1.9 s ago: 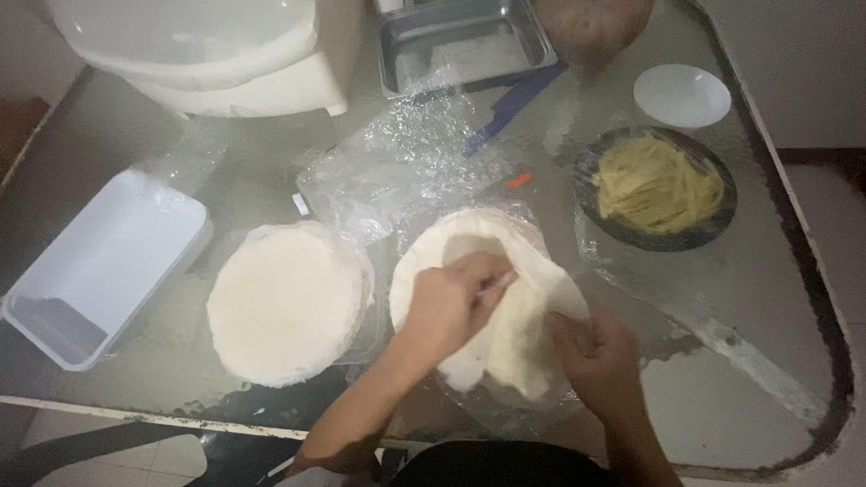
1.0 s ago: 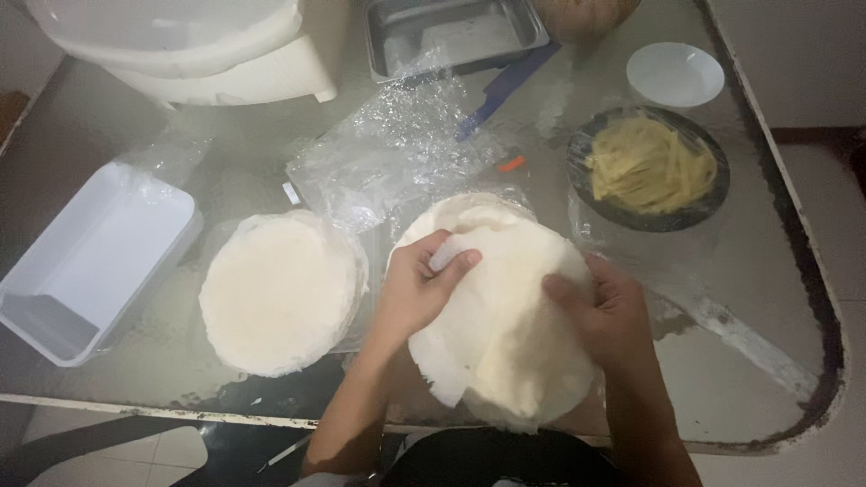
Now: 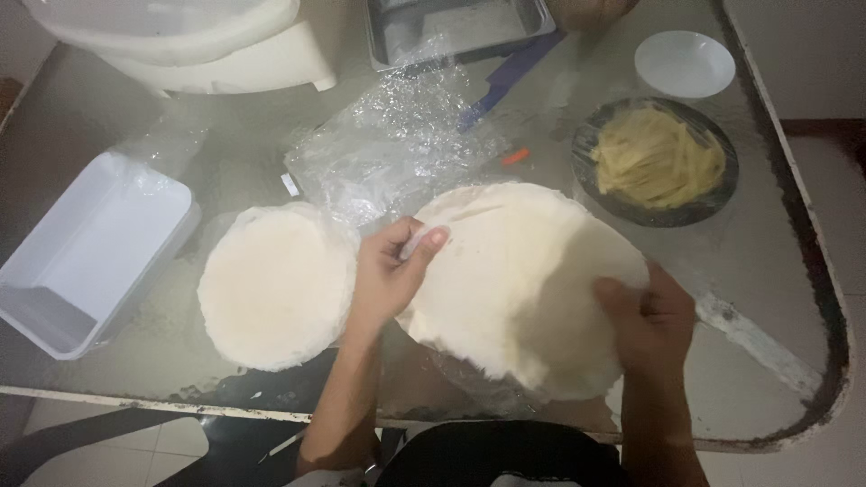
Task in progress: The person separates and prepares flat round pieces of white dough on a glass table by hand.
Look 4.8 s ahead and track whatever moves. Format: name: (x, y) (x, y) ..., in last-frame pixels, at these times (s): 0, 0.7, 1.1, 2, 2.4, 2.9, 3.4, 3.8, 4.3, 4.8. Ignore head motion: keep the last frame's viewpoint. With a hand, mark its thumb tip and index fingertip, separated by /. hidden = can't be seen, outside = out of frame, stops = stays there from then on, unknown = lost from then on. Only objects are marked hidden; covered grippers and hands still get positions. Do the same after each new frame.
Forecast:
thin stack of round dough wrappers: (558, 295) (559, 298) (593, 287) (613, 277) (621, 272) (634, 266) (630, 249) (640, 237) (710, 216) (662, 228)
thin round white dough wrapper: (460, 298) (460, 299) (458, 300) (427, 312) (409, 297) (416, 275) (456, 281) (448, 284) (414, 287) (298, 265)
left hand: (436, 233)/(435, 249) (489, 250)/(476, 237) (450, 249)/(442, 259) (373, 265)/(375, 265) (347, 274)/(348, 274) (361, 259)/(363, 247) (484, 237)/(460, 219) (473, 242)/(459, 248) (391, 247)/(383, 257) (222, 220)/(226, 226)
right hand: (600, 278)/(604, 249) (600, 298)/(606, 287) (644, 285)/(651, 256) (682, 270)/(695, 248) (694, 269)/(709, 243) (707, 273)/(718, 243) (725, 283)/(760, 274) (737, 256)/(763, 218) (773, 233)/(786, 209) (730, 280)/(719, 278)

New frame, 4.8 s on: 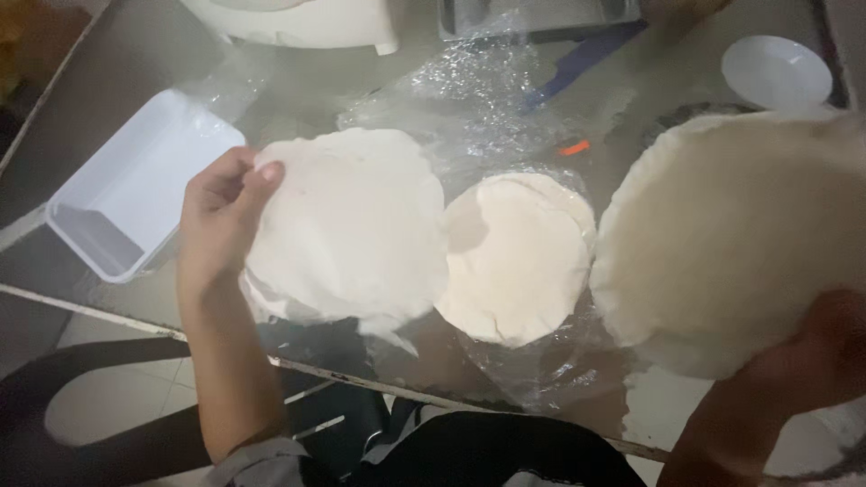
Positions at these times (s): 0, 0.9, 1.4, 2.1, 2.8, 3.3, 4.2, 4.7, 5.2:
thin stack of round dough wrappers: (737, 243) (561, 248) (556, 234) (544, 242) (555, 241) (525, 244) (511, 255) (496, 258) (493, 254)
thin round white dough wrapper: (345, 227) (326, 240) stops
left hand: (276, 170)/(278, 178) (411, 241)/(404, 221) (568, 301)/(562, 259) (538, 264)/(539, 259) (543, 256)/(528, 248) (533, 264)/(502, 270) (509, 291)/(506, 280) (446, 273)/(405, 249) (441, 311)/(437, 312)
right hand: (808, 311)/(795, 307) (629, 240)/(622, 243) (593, 273)/(584, 266) (577, 280)/(562, 277) (572, 262)/(571, 253) (555, 277)/(556, 267) (563, 311)/(565, 314) (484, 285)/(482, 274) (471, 332)/(471, 308)

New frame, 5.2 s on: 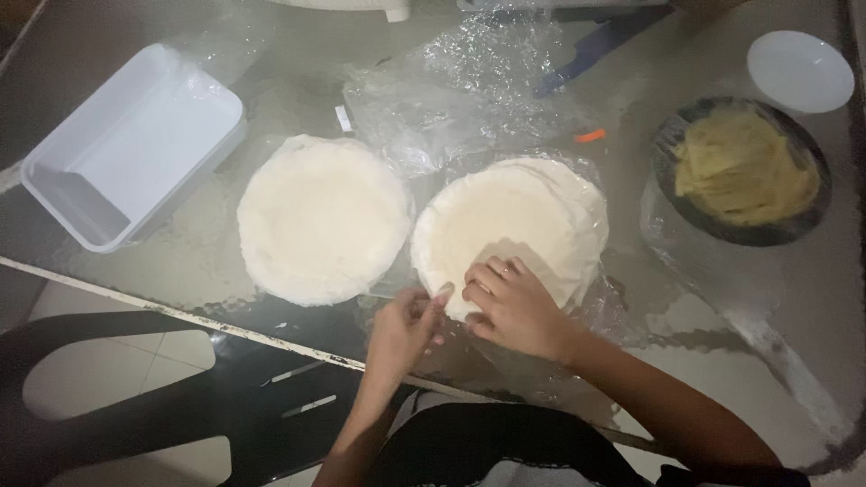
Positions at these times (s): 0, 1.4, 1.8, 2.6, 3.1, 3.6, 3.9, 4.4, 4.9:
thin stack of round dough wrappers: (495, 246) (498, 263) (509, 256) (504, 283) (520, 300) (510, 293) (504, 278) (506, 284) (502, 266)
thin round white dough wrapper: hidden (518, 250) (512, 263) (526, 262) (534, 280) (550, 261) (553, 253) (547, 272) (550, 244)
left hand: (439, 302)/(435, 303) (476, 278)/(470, 279) (475, 263)/(466, 238) (480, 276)/(477, 256) (482, 257)/(484, 255) (466, 255)/(476, 242) (474, 259)/(485, 245) (502, 241)/(484, 228) (475, 227)/(472, 216)
right hand: (470, 325)/(471, 300) (530, 240)/(537, 245) (481, 289)/(499, 260) (524, 239)/(526, 234) (495, 254)/(493, 244) (549, 219)/(538, 212) (559, 219)/(553, 209) (504, 223)/(503, 201) (566, 184)/(555, 188)

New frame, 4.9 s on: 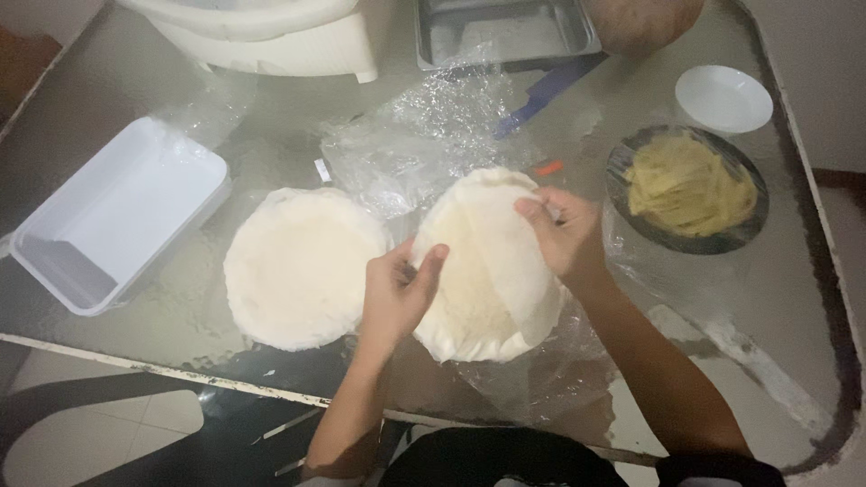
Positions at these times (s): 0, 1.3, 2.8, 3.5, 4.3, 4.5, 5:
thin stack of round dough wrappers: (471, 281) (466, 259) (451, 234) (469, 268) (469, 268) (469, 268) (493, 237)
thin round white dough wrapper: (517, 260) (539, 254) (655, 201) (365, 257) (305, 250) (307, 259) (307, 259)
left hand: (445, 249)/(443, 240) (419, 267)/(426, 271) (375, 230)/(384, 226) (328, 253)/(329, 230) (284, 253)/(258, 241) (370, 285)/(364, 278) (464, 275)/(459, 256)
right hand: (524, 204)/(516, 209) (586, 215)/(577, 180) (741, 161)/(725, 174) (385, 174)/(387, 175) (397, 249)/(405, 243) (434, 335)/(449, 302) (478, 292)/(476, 291)

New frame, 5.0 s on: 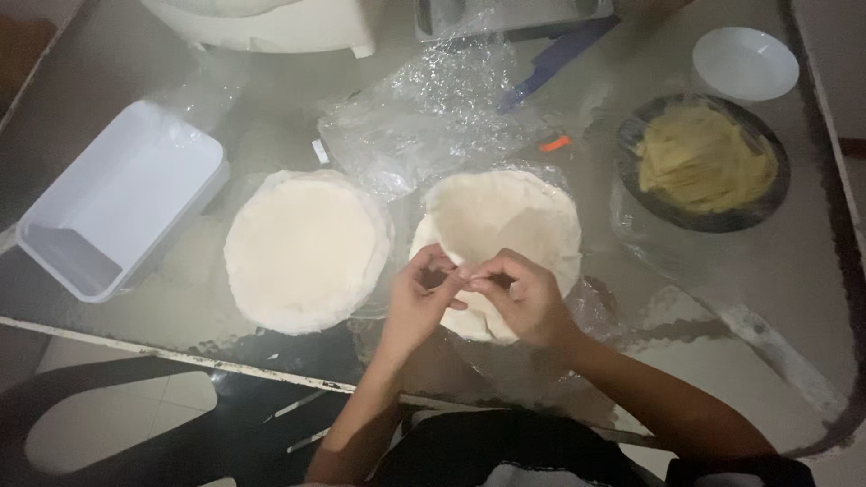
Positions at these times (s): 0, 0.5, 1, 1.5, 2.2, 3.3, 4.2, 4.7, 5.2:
thin stack of round dough wrappers: (494, 230) (489, 227) (494, 222) (489, 223) (484, 236) (482, 257) (486, 278) (467, 262) (476, 290)
left hand: (465, 269)/(459, 249) (494, 285)/(476, 243) (499, 288)/(488, 251) (500, 286)/(487, 259) (489, 279)/(478, 274) (472, 279)/(476, 275) (463, 255)/(456, 264) (454, 265)/(453, 270) (462, 259)/(461, 256)
right hand: (479, 286)/(477, 285) (499, 276)/(499, 283) (499, 284)/(509, 279) (493, 267)/(495, 277) (493, 269)/(489, 275) (493, 275)/(501, 283) (486, 264)/(479, 237) (504, 246)/(514, 228) (482, 250)/(472, 235)

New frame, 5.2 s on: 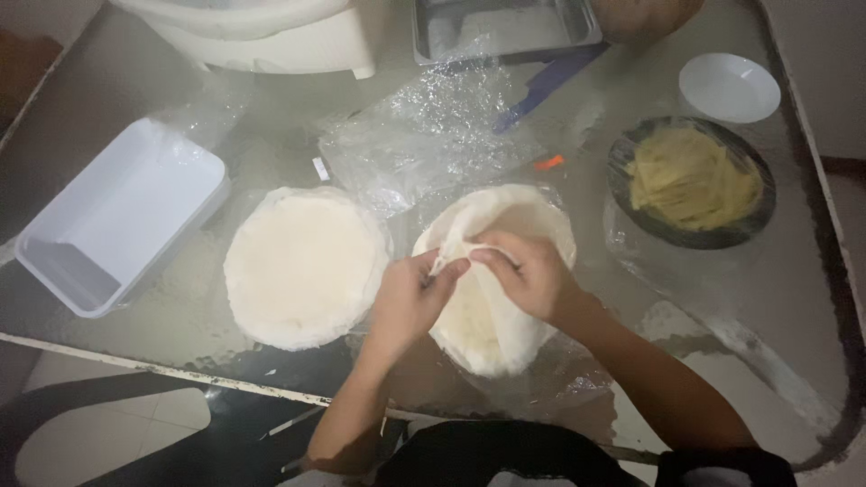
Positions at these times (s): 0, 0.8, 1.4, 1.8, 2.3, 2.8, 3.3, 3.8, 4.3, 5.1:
thin stack of round dough wrappers: (476, 298) (471, 280) (471, 273) (462, 271) (476, 291) (484, 296) (487, 293) (504, 301) (535, 308) (562, 273)
thin round white dough wrapper: (514, 291) (525, 271) (538, 274) (499, 255) (504, 279) (501, 275) (495, 250) (493, 279) (473, 316) (483, 263)
left hand: (462, 267)/(462, 265) (450, 283)/(455, 282) (442, 260)/(445, 239) (436, 286)/(384, 254) (497, 324)/(533, 274) (524, 280)/(520, 277) (451, 220)/(458, 223) (540, 301)/(500, 224) (492, 263)/(490, 240) (477, 245)/(470, 221)
right hand: (482, 258)/(472, 243) (529, 245)/(534, 200) (546, 227)/(538, 229) (522, 264)/(525, 257) (557, 250)/(549, 255) (537, 286)/(563, 247) (545, 292)/(536, 290) (527, 287)/(531, 258) (557, 273)/(567, 284) (621, 285)/(621, 280)

